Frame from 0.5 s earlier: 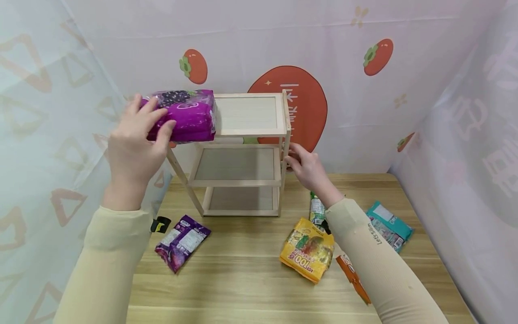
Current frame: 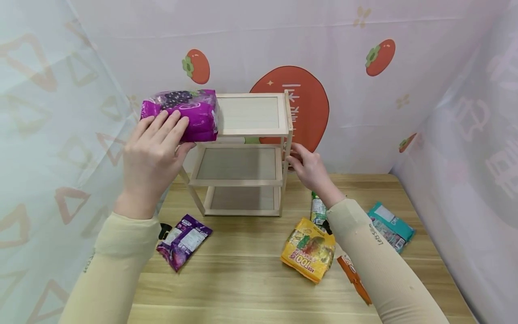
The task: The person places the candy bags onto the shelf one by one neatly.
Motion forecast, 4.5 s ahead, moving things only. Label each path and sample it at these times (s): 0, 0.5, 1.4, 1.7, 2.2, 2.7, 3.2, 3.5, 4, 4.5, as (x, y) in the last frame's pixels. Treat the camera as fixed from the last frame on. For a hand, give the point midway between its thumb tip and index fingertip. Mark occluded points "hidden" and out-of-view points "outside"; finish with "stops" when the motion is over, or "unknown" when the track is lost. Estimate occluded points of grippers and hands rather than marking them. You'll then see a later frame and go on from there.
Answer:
magenta grape candy bag: (180, 115) (180, 113) (180, 110) (181, 108) (182, 105) stops
left hand: (185, 127) (185, 122) (184, 113) stops

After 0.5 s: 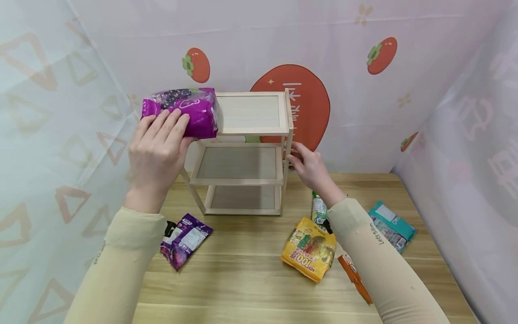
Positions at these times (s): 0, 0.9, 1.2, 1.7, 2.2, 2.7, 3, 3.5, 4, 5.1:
magenta grape candy bag: (180, 112) (180, 109) (181, 107) (182, 104) stops
left hand: (185, 121) (184, 112) stops

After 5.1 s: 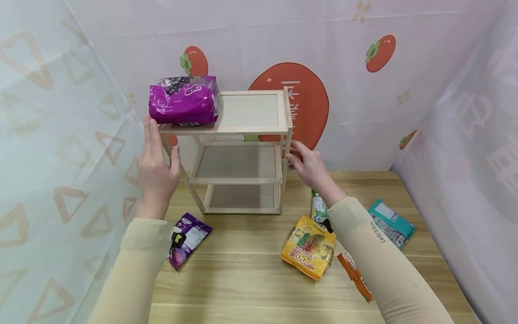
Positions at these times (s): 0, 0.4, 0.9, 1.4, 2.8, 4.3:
left hand: (160, 133) (161, 140) (168, 147) stops
right hand: (281, 149) (283, 154) (297, 164) (318, 187) (319, 231) (301, 231)

